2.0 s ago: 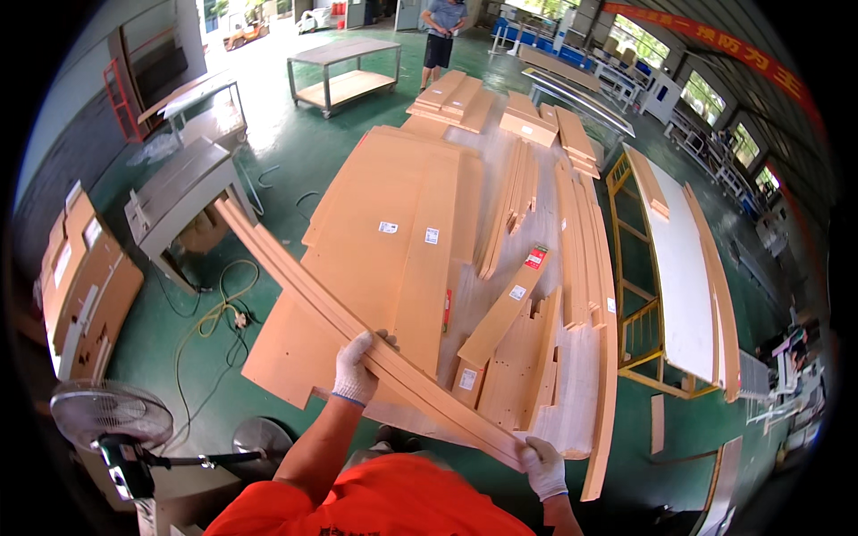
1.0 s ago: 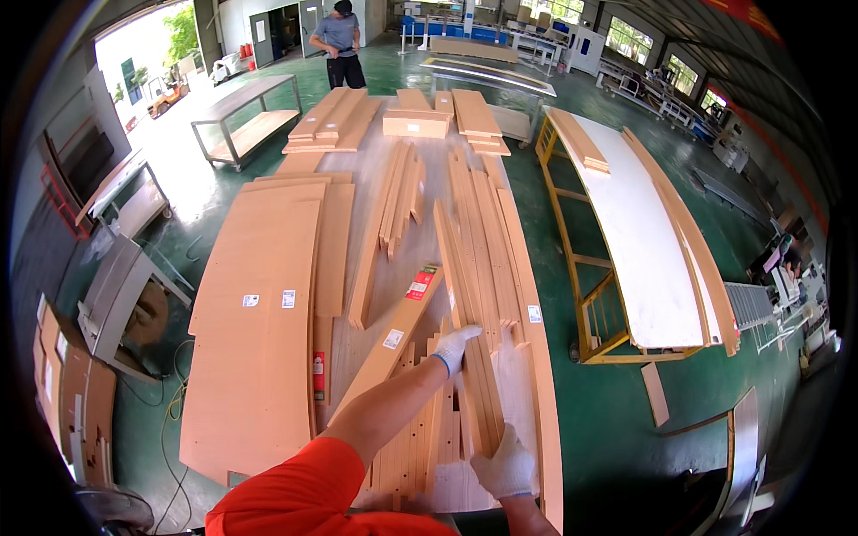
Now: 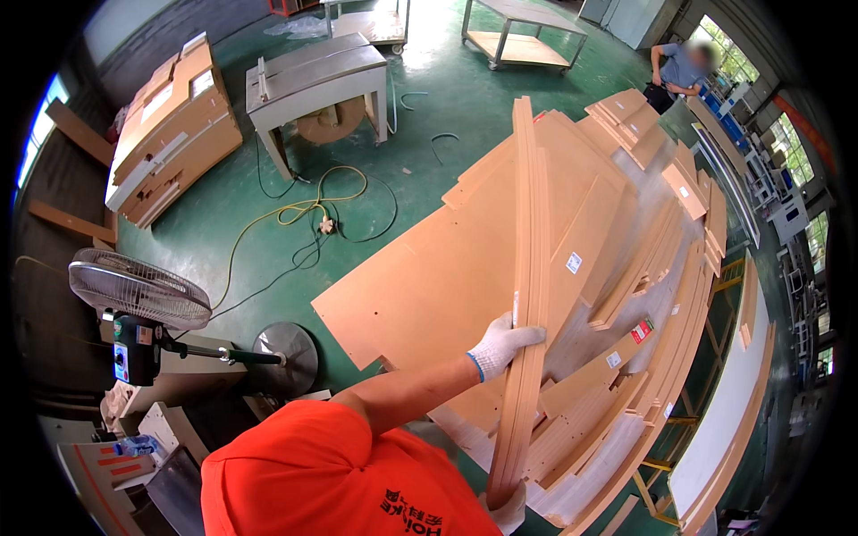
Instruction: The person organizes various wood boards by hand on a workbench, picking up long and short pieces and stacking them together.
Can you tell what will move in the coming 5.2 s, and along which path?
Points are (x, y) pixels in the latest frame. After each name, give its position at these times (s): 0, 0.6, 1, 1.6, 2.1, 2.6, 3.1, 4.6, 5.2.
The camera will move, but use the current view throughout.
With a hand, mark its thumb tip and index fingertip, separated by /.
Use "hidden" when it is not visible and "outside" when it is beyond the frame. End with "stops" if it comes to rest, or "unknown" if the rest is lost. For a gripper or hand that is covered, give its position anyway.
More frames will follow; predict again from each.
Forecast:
bundle of long wood strips: (531, 295) (450, 205) (459, 176) (470, 124) (548, 90) (620, 109) (643, 125) (630, 131) (645, 166)
left hand: (545, 331)/(541, 323) (452, 230)/(465, 233) (437, 162)/(461, 179) (462, 105)/(477, 122) (523, 88)/(536, 103) (509, 100)/(504, 103) (503, 66)/(500, 68) (654, 120)/(650, 121) (664, 139)/(661, 140)
right hand: (487, 493)/(521, 481) (429, 438)/(441, 427) (383, 374)/(410, 383) (407, 234)/(446, 248) (497, 103)/(519, 121) (583, 112)/(593, 123) (629, 122)/(639, 131) (625, 126)/(633, 134) (646, 162)/(651, 168)

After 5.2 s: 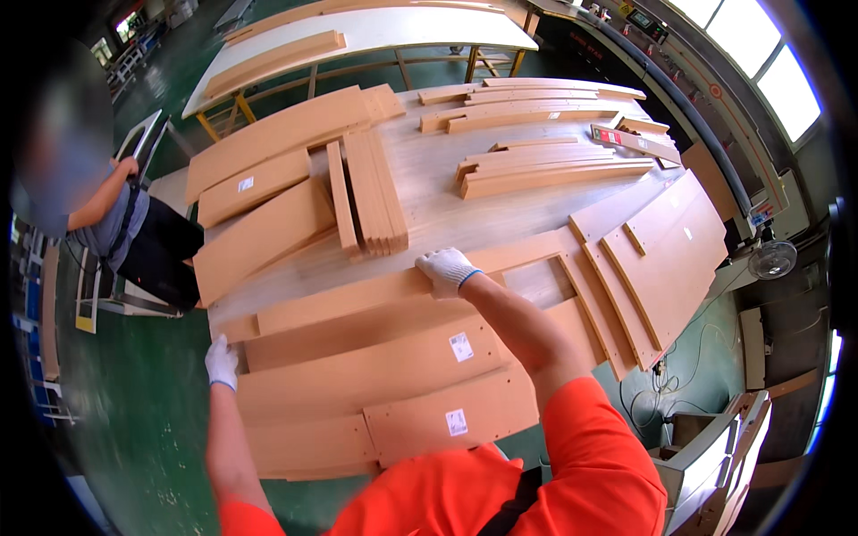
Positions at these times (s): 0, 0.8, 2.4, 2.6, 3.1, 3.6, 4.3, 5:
bundle of long wood strips: (402, 289) (406, 268) stops
long narrow wood strip: hidden hidden (544, 99) (544, 99) (534, 96) (529, 104) (517, 114) (378, 309)
left hand: (223, 336)/(227, 338) (223, 418)/(228, 423) (481, 260)/(459, 238) (459, 258)/(436, 243) (467, 263)/(445, 246) (469, 261)/(446, 247) (463, 257)/(442, 240) (363, 313)/(367, 311)
right hand: (436, 283)/(428, 268) (388, 367)/(389, 340) (590, 211)/(593, 200) (550, 157)/(552, 146) (481, 104)/(481, 96) (469, 120)/(470, 116) (469, 126)/(464, 118) (495, 297)/(468, 261)

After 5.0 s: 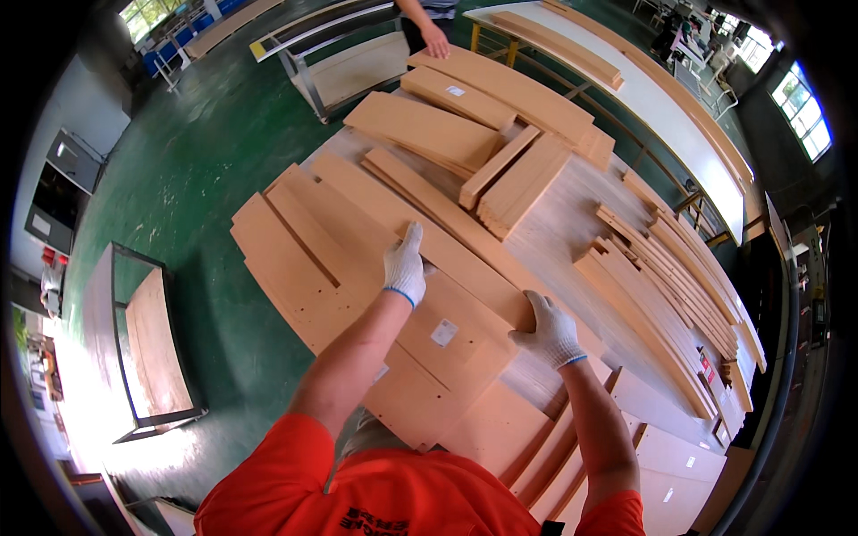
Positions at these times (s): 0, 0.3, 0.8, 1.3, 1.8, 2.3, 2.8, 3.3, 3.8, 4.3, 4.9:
long narrow wood strip: (436, 255) (399, 240) (390, 258) (406, 277) (406, 277) (406, 277) (406, 277) (406, 277) (406, 277) hidden hidden
drilled wood panel with white label: (382, 375) (382, 375) (382, 375) (379, 365) (384, 368) (382, 363) (384, 365) (386, 357) (384, 357) (392, 357) (392, 357)
plain drilled wood panel: (282, 261) (282, 261) (282, 261) (294, 266) (286, 259) (295, 256) (302, 254) (302, 250) (299, 248) hidden hidden
left hand: (421, 228)/(426, 234) (340, 290)/(322, 270) (312, 291)/(295, 271) (275, 221)/(260, 193) (277, 289)/(302, 243) unknown
right hand: (506, 330)/(521, 287) (429, 294)/(445, 269) (453, 309)/(469, 298) (457, 371)/(499, 389) (439, 400)/(482, 424) (437, 397)/(475, 425) (457, 410)/(458, 422) (463, 402)/(464, 411) (480, 404)/(501, 422) (603, 342)/(619, 341) (639, 276)/(647, 290)

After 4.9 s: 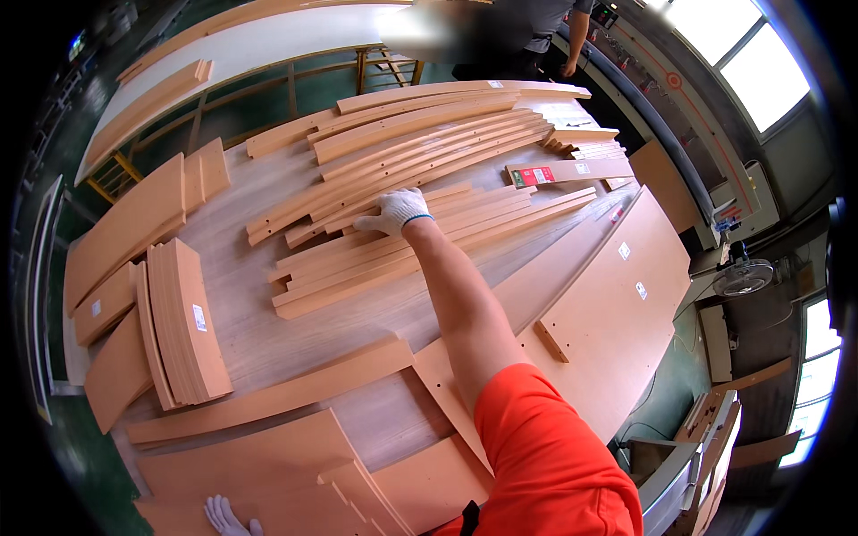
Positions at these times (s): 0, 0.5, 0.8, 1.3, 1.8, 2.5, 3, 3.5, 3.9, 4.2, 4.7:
medium wood slat: (402, 230) (414, 247) (417, 223) (417, 223) (417, 223) (417, 223) (417, 223) (412, 210) (430, 231) (433, 219) (433, 219)
wood board with red sticker: (570, 172) (570, 172) (570, 172) (570, 172) (570, 172) (553, 172) (518, 158) (421, 177) stops
left hand: (254, 517)/(223, 498) (251, 517)/(221, 497) (239, 500)/(211, 482) (370, 470)/(342, 449) (580, 378)/(574, 354) (593, 355)/(584, 345) (468, 275)/(446, 292) (472, 252)/(466, 258) (463, 255)/(446, 265) (483, 259)/(461, 264) (583, 280)/(570, 272)
right hand: (358, 222)/(385, 212) (381, 285)/(405, 246) (545, 431)/(570, 411) (614, 428)/(623, 415) (657, 297)/(663, 279) (590, 172)/(583, 160) (590, 165)/(584, 158) (454, 186)/(443, 180) (433, 228)/(426, 221) (522, 196)/(516, 181) (576, 169)/(578, 154)

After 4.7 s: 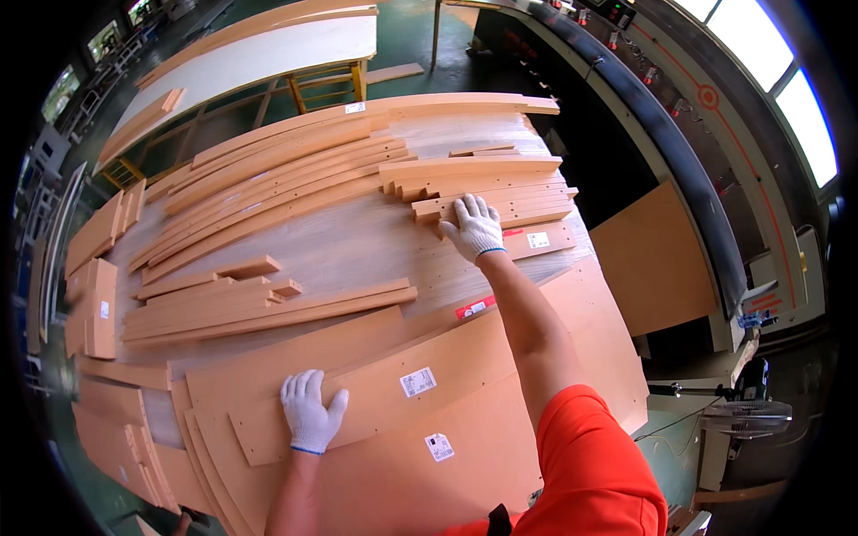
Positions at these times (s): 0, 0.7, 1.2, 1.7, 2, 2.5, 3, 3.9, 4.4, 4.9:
short drilled wood slat: (503, 218) (483, 229) (250, 477) outside (156, 518) (136, 487) (144, 455) (557, 342) (519, 250) (488, 229)
left hand: (343, 394)/(320, 377) (350, 385)/(329, 375) (292, 475)/(234, 447) outside (147, 517)/(151, 514) (113, 474)/(115, 472) (168, 508)/(167, 500) (331, 470)/(314, 454) (322, 480)/(307, 468) (323, 483)/(307, 472)
right hand: (444, 225)/(459, 200) (405, 221)/(405, 212) outside outside (236, 535)/(225, 512) (188, 516)/(186, 496) (166, 523)/(162, 506) (581, 379)/(577, 376) (541, 248)/(536, 245) (520, 220)/(516, 214)

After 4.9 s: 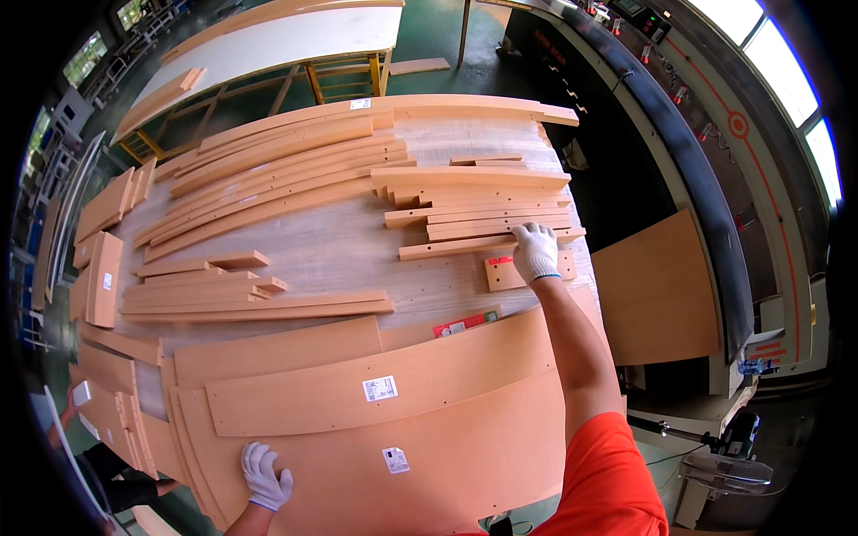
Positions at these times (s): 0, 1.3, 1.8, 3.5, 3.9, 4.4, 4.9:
short drilled wood slat: (496, 226) (485, 246) outside (142, 443) hidden hidden hidden
left hand: (287, 470)/(272, 457) (293, 465)/(279, 452) (301, 496)/(291, 475) (129, 472)/(132, 474) (91, 417)/(84, 415) (85, 402)/(83, 402) (83, 393)/(87, 394)
right hand: (521, 239)/(518, 232) (451, 242)/(450, 233) outside (173, 459)/(174, 454) (148, 436)/(163, 430) (148, 440)/(157, 439) (157, 440)/(161, 450)

